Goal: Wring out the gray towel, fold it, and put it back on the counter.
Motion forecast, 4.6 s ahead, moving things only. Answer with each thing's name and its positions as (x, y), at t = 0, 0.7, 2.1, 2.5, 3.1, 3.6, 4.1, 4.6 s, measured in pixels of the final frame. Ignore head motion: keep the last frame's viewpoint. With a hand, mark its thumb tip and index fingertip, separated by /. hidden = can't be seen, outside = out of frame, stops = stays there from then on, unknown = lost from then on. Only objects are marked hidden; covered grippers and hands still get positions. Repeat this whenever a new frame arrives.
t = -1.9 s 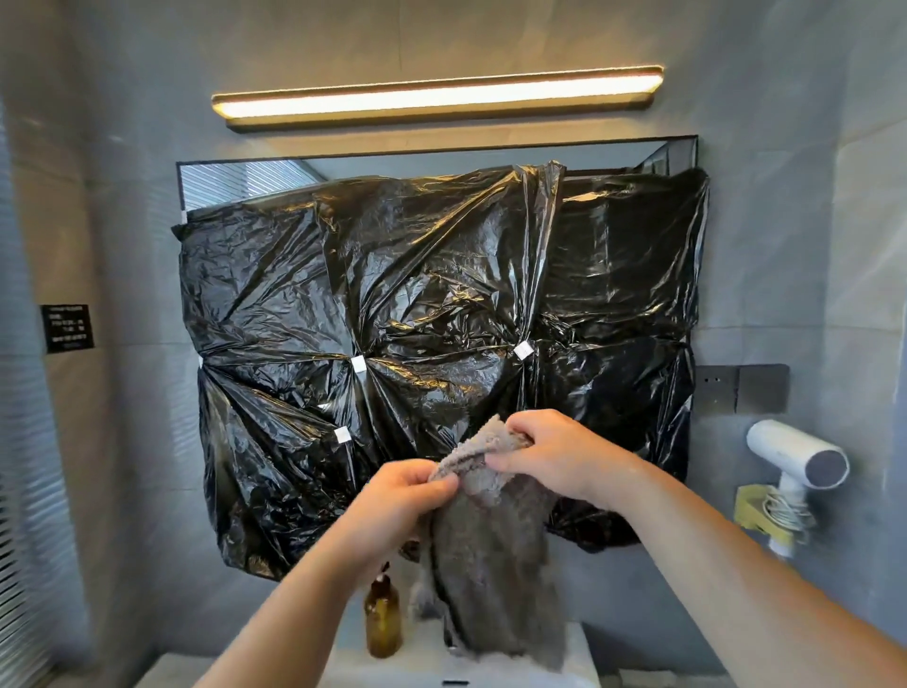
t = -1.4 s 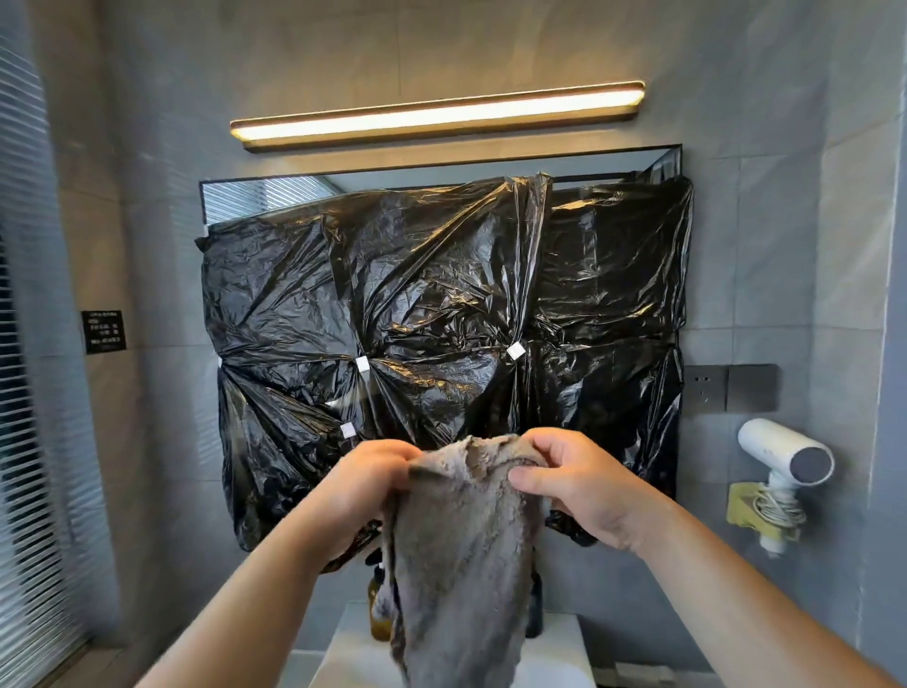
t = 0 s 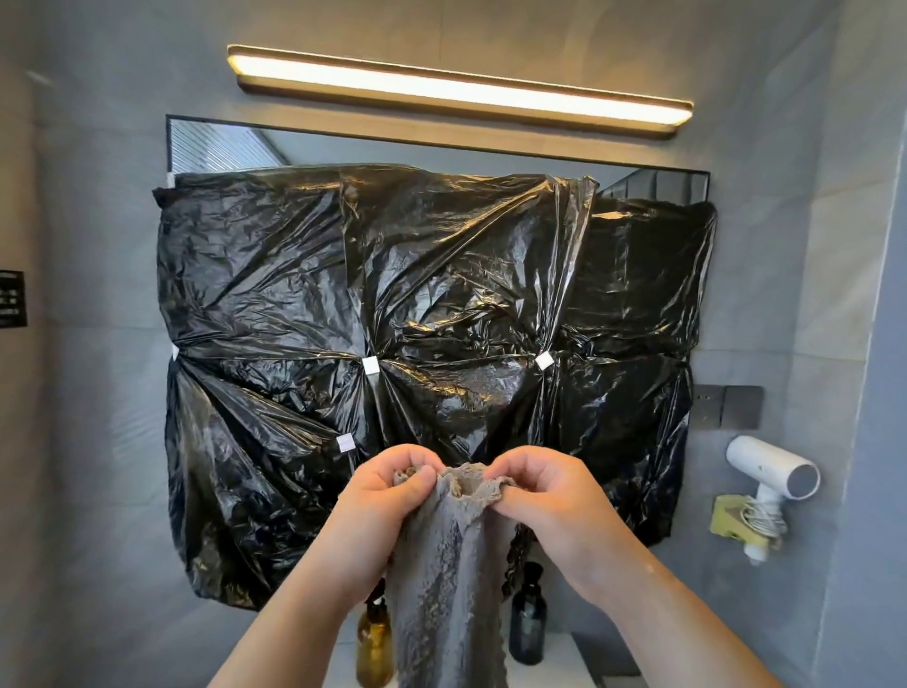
gray towel: (451, 582) (486, 584) (442, 552) (496, 553) (509, 530) (489, 547) (464, 540) (481, 511)
left hand: (440, 472)/(446, 478) (415, 511)/(455, 519) (439, 428)/(440, 398) (431, 483)/(412, 523) (448, 613)/(453, 607) (448, 528)/(472, 542) (431, 499)/(420, 468) (452, 488)/(456, 488)
right hand: (476, 489)/(476, 485) (482, 480)/(482, 486) (469, 521)/(444, 527) (484, 495)/(474, 459) (533, 475)/(534, 448) (502, 487)/(486, 460) (503, 523)/(514, 484) (542, 481)/(537, 495)

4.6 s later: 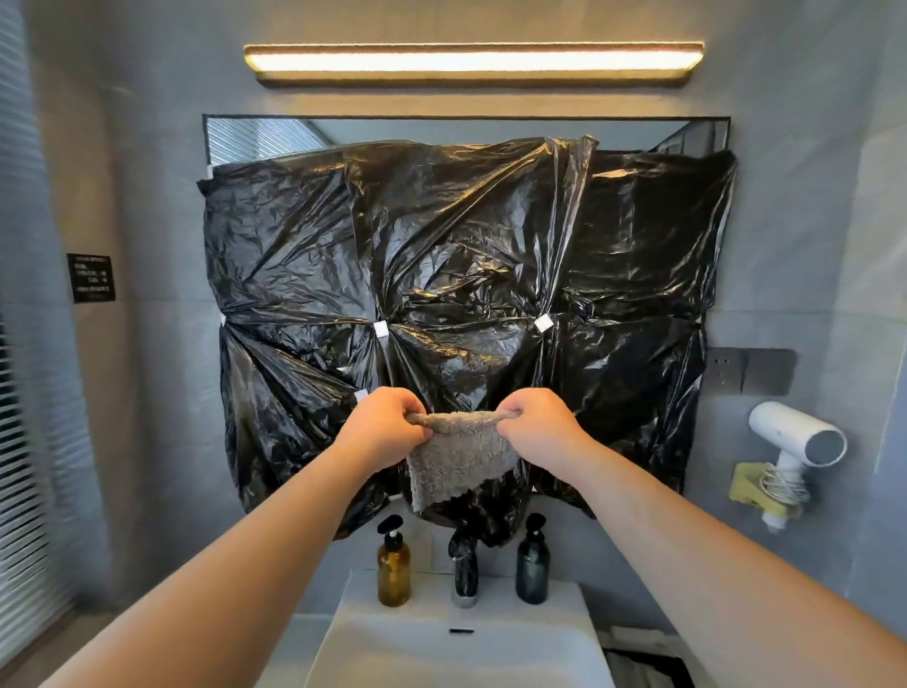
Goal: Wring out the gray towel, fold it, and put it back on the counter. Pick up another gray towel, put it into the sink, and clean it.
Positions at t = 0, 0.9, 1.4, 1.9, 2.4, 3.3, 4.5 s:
gray towel: (461, 454) (317, 621) (245, 670) (261, 645) (274, 649) stops
gray towel: hidden outside outside outside outside outside (462, 619)
left hand: (425, 430)/(427, 429) (263, 625)/(272, 632) (208, 673)/(226, 644) (230, 662)/(250, 622) (226, 660)/(242, 645) outside (421, 574)/(407, 595)
right hand: (507, 427)/(499, 438) (343, 563)/(335, 564) (276, 643)/(267, 640) (268, 643)/(277, 604) (279, 672)/(299, 648) outside (468, 583)/(474, 597)

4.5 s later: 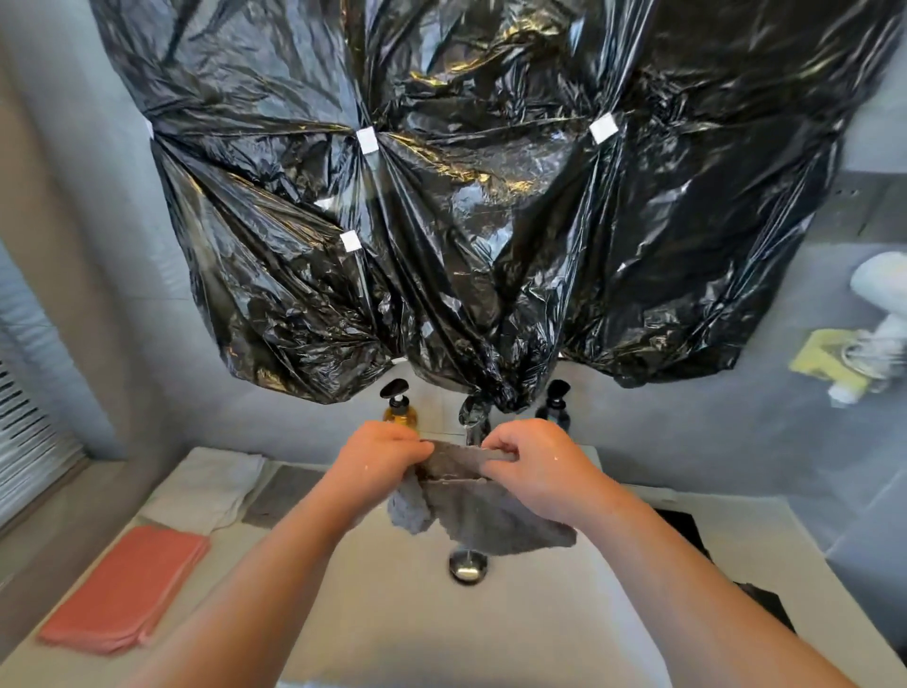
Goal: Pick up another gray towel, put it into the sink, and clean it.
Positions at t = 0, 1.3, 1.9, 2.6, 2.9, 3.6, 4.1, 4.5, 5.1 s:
gray towel: (475, 504) (470, 613) (465, 609) (452, 599) stops
amber soap pump bottle: (400, 410) (400, 410) (400, 410) (400, 410) (400, 418) (497, 604) (474, 613) (473, 618) (580, 630)
left hand: (426, 448)/(409, 472) (399, 527)/(400, 541) (451, 603)/(434, 551) (463, 402)/(458, 395) (423, 423)/(387, 418) (514, 611)/(506, 590) (490, 619)/(491, 606) (485, 625)/(486, 609) (590, 641)/(584, 636)
right hand: (482, 460)/(489, 476) (542, 546)/(552, 557) (502, 611)/(504, 567) (486, 446)/(491, 467) (500, 504)/(497, 511) (470, 514)/(471, 506) (435, 552)/(428, 515) (436, 562)/(426, 534) (551, 557)/(552, 526)

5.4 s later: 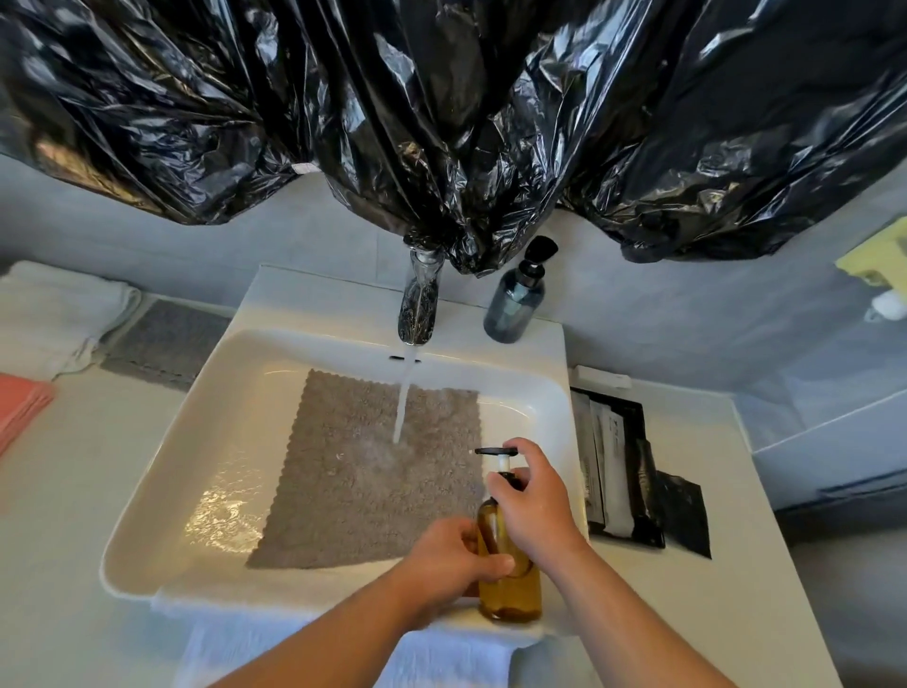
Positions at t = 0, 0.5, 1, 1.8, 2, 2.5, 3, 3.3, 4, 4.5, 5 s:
gray towel: (376, 472) (376, 472) (376, 472) (380, 488) (380, 490) (382, 513) (400, 454) (389, 474) (413, 419) (392, 410) (411, 432)
amber soap pump bottle: (507, 553) (449, 498) (316, 286) (331, 265) stops
left hand: (513, 566)/(507, 553) (466, 525)/(454, 482) (347, 308)/(303, 274) (342, 402)/(340, 381) (340, 388)/(344, 395) (331, 470)/(335, 434) (318, 444)/(321, 445) (349, 487)/(347, 437) (385, 365)/(415, 377) (363, 362)/(401, 370) (409, 385)/(424, 410)
right hand: (491, 470)/(497, 443) (462, 428)/(466, 398) (459, 427)/(460, 412) (460, 418)/(459, 407) (468, 415)/(465, 428) (459, 477)/(470, 442) (468, 453)/(470, 464) (424, 495)/(440, 444) (437, 414)/(431, 403) (422, 374)/(401, 372) (438, 382)/(420, 400)

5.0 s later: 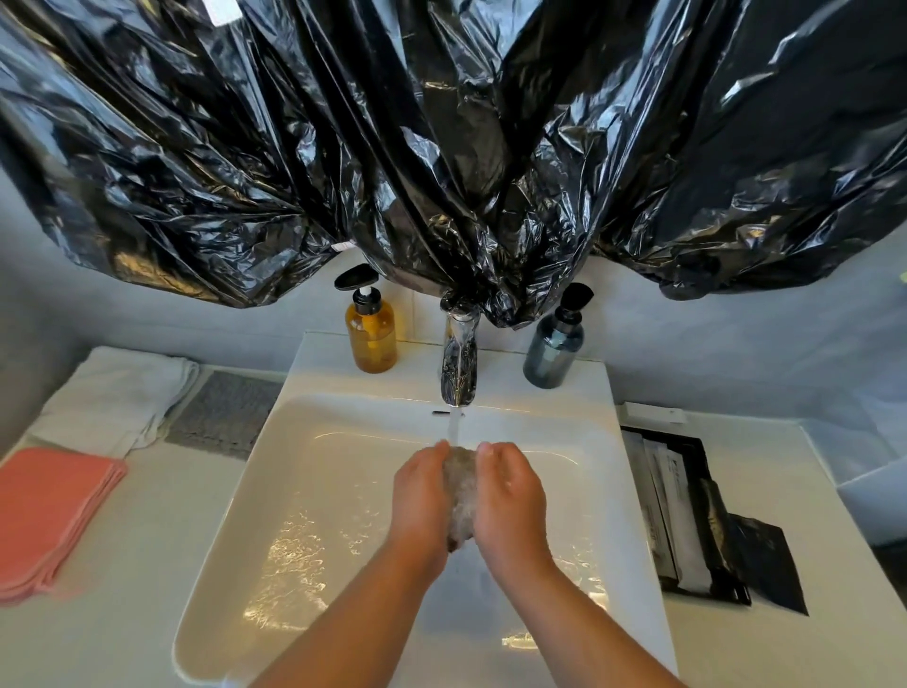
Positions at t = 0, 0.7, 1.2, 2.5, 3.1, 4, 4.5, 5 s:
gray towel: (461, 492) (452, 492) (478, 486) (456, 500) (463, 500) (468, 496) (461, 497) (467, 526)
left hand: (456, 445)/(473, 470) (419, 422)/(445, 455) (450, 501)/(455, 492) (417, 409)/(434, 425) (435, 416)/(448, 447) (435, 394)/(440, 441) (428, 442)/(408, 440) (464, 453)/(474, 488)
right hand: (485, 442)/(469, 462) (466, 458)/(456, 495) (504, 405)/(488, 389) (473, 451)/(449, 470) (472, 460)/(450, 474) (478, 495)/(457, 484) (495, 458)/(476, 444) (483, 399)/(469, 447)

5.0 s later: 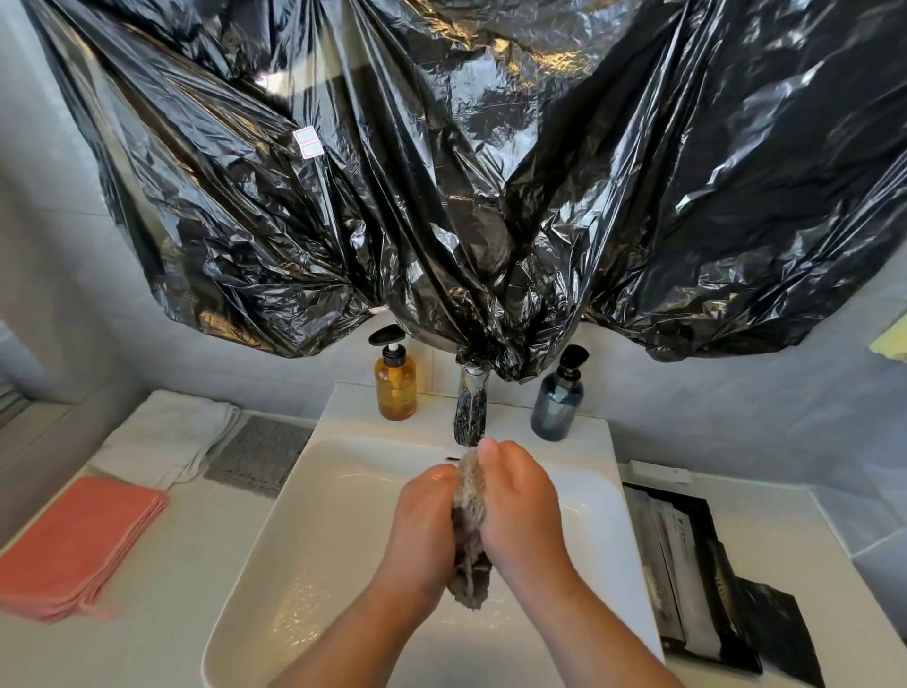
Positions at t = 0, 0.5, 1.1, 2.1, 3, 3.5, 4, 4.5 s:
gray towel: (469, 525) (460, 503) (473, 506) (473, 515) (468, 519) (453, 508) (456, 503) (473, 498)
left hand: (470, 476)/(477, 506) (442, 436)/(452, 470) (445, 443)/(437, 450) (455, 444)/(468, 477) (456, 453)/(458, 496) (436, 442)/(444, 475) (434, 421)/(440, 454) (473, 472)/(468, 490)
right hand: (487, 434)/(475, 475) (468, 492)/(464, 506) (506, 487)/(481, 490) (503, 459)/(475, 483) (486, 437)/(470, 481) (466, 498)/(457, 513) (481, 468)/(454, 488) (478, 438)/(464, 452)

